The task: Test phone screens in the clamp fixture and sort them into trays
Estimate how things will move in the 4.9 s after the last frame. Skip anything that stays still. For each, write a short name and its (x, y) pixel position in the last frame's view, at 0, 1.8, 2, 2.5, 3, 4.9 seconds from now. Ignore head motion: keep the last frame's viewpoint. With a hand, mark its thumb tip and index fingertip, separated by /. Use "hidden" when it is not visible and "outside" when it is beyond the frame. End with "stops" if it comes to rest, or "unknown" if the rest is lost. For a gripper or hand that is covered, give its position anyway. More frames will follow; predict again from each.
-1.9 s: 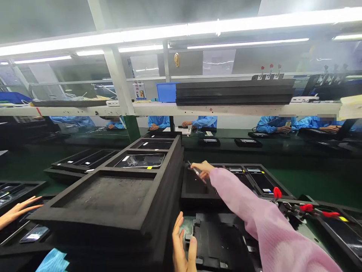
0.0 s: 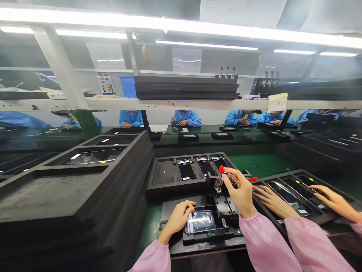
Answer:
red-handled toggle clamp lever: (222, 170) (220, 192) stops
left hand: (193, 207)/(194, 213) (185, 225)/(192, 201) (186, 226)/(192, 201) (186, 211)/(190, 198) (185, 207)/(189, 197) (191, 228)/(189, 202)
right hand: (225, 176)/(225, 170) (276, 208)/(260, 200) (276, 209)/(260, 201) (277, 213)/(261, 203) (268, 205)/(256, 195) (223, 196)/(224, 199)

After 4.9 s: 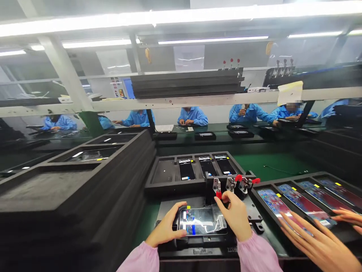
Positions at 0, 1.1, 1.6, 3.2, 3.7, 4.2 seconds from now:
black sliding fixture carriage: (203, 232) (203, 234) (202, 237) (239, 246) stops
red-handled toggle clamp lever: (218, 195) (219, 193) (220, 169) stops
red-handled toggle clamp lever: (238, 178) (238, 178) (238, 179) (245, 196) stops
left hand: (185, 232)/(185, 204) (182, 247)/(186, 204) (182, 248)/(187, 204) unknown
right hand: (220, 200)/(222, 203) (215, 196)/(222, 201) (238, 183)/(243, 181) (246, 201)/(243, 200) (244, 205)/(243, 199) (246, 206)/(243, 201)

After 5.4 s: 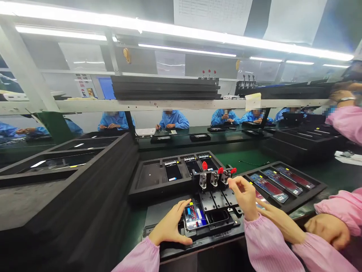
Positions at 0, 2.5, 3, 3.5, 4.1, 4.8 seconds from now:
phone screen with yellow tab: (201, 216) (209, 212) (209, 212) (212, 213) (185, 218) (157, 225)
black sliding fixture carriage: (208, 225) (215, 222) (215, 222) (217, 223) (189, 228) (160, 235)
red-handled toggle clamp lever: (233, 171) (233, 171) (231, 178) (228, 185) (234, 173) (234, 173)
left hand: (191, 244)/(191, 200) (164, 158)/(163, 156) (179, 187)/(178, 181) (206, 240)/(200, 199) (174, 242)/(175, 204) (128, 230)/(130, 218)

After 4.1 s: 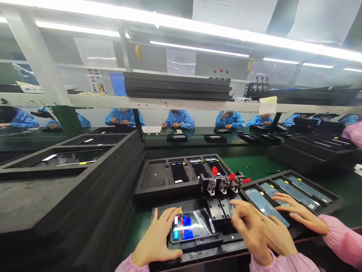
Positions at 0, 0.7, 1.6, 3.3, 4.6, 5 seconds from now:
phone screen with yellow tab: (193, 225) (163, 230) (163, 231) (154, 176) stops
phone screen with yellow tab: (179, 172) (179, 172) (179, 172) (175, 174) (165, 232) (170, 230)
black sliding fixture carriage: (196, 236) (165, 241) (159, 238) (159, 238) (159, 238) (165, 241)
left hand: (180, 250)/(182, 209) (133, 232)/(135, 219) (132, 234)/(136, 221) (137, 234)/(138, 223) (144, 215)/(150, 207) (160, 209)/(160, 218)

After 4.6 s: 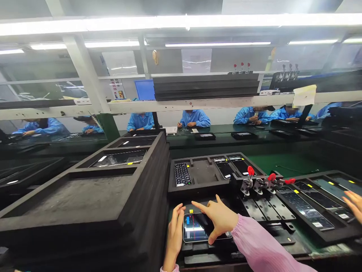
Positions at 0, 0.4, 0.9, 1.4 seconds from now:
phone screen with yellow tab: (203, 227) (207, 226) (224, 225) (231, 223)
black sliding fixture carriage: (206, 240) (210, 236) (228, 235) (234, 232)
left hand: (181, 210)/(184, 203) (195, 205)/(195, 214) (210, 209)/(212, 218) (213, 209)/(215, 217)
right hand: (211, 247)/(193, 201) (231, 222)/(227, 189) (261, 176)/(261, 173) (245, 170)/(244, 161)

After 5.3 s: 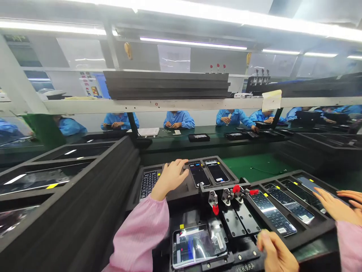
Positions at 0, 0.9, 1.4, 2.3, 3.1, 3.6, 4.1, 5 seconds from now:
phone screen with yellow tab: (198, 244) (199, 243) (210, 241) (203, 233) (203, 233) (203, 233) (203, 233) (207, 239)
black sliding fixture carriage: (201, 257) (201, 256) (217, 252) (213, 250) stops
red-handled toggle clamp lever: (215, 209) (217, 210) (217, 183) stops
red-handled toggle clamp lever: (236, 189) (236, 189) (237, 187) (229, 206) stops
left hand: (186, 170)/(189, 161) outside/(178, 229) outside/(192, 225) (189, 191)/(194, 184) (205, 164)/(208, 160) (205, 165)/(207, 161) (196, 160)/(200, 151) outside/(197, 224)
right hand: (262, 235)/(263, 250) (214, 211)/(225, 222) (239, 194)/(242, 183) (257, 232)/(255, 223) unknown

